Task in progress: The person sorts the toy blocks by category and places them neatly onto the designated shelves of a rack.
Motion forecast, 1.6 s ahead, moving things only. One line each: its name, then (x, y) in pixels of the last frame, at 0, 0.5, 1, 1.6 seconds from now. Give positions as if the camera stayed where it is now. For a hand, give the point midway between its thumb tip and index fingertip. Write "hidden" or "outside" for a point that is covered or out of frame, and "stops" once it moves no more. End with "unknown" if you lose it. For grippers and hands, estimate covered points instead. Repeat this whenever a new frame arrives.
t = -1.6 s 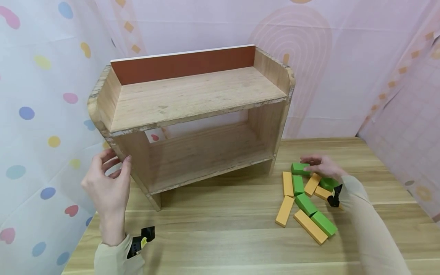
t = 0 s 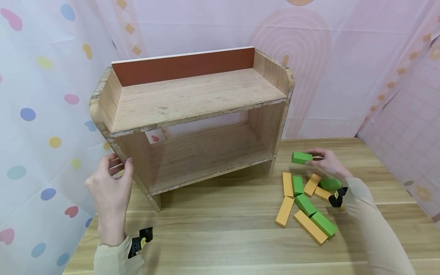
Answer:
green rectangular block: (302, 158) (302, 145) (304, 132) (291, 117)
right hand: (293, 157) (294, 145) (296, 133) (283, 118)

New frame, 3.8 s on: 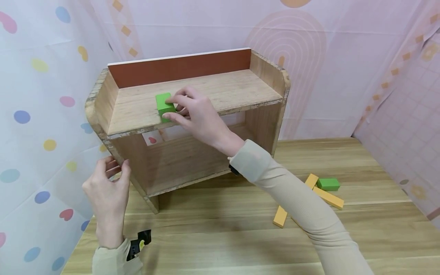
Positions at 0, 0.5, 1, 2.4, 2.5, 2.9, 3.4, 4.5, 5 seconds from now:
green rectangular block: (165, 106) (163, 106) (150, 105) stops
right hand: (157, 112) (155, 124) (145, 125) (221, 149) (232, 151) (261, 161) (280, 169) (285, 182) (286, 182)

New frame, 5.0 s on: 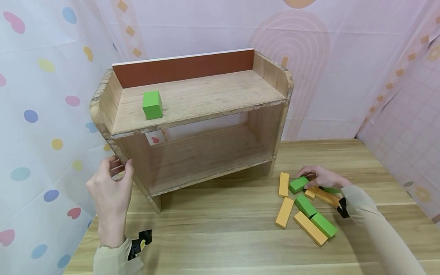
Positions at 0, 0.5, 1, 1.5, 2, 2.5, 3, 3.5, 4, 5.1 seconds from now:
green rectangular block: (298, 184) (299, 181) (299, 175) (293, 172) (283, 167) (269, 157) (254, 142) (229, 118) (206, 106) (188, 104)
right hand: (289, 183) (290, 178) (289, 173) (285, 169) (274, 166) (262, 158) (248, 144) (223, 121) (199, 108) (183, 116)

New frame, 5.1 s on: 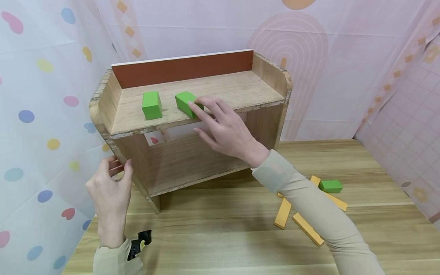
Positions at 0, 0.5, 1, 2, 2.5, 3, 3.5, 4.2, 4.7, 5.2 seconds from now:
green rectangular block: (188, 104) (181, 100) stops
green rectangular block: (303, 207) (303, 207) (303, 207) (303, 207) (303, 207) (303, 207) (304, 205) (301, 202) (300, 199) (299, 196)
right hand: (183, 117) (171, 117) (169, 116) (229, 127) (271, 145) (282, 173) (289, 194) stops

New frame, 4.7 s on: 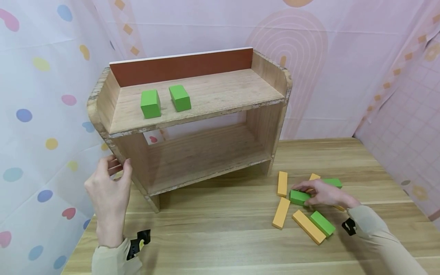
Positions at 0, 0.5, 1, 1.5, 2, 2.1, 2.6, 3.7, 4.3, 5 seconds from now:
green rectangular block: (300, 198) (299, 195) (291, 182) (279, 170) (262, 151) (258, 147) (243, 121) (216, 98) (213, 98) (206, 93)
right hand: (286, 195) (286, 193) (280, 181) (269, 170) (254, 151) (250, 146) (235, 121) (205, 99) (213, 106) (196, 105)

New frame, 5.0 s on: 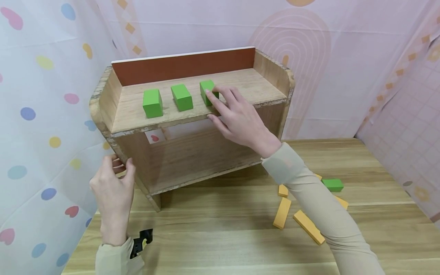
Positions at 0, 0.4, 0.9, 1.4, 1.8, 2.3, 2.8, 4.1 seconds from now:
green rectangular block: (321, 224) (321, 224) (321, 224) (321, 224) (321, 224) (321, 224) (321, 224) (317, 215)
right hand: (198, 105) (196, 105) (195, 105) (208, 108) (236, 121) (268, 146) (289, 175) (300, 205)

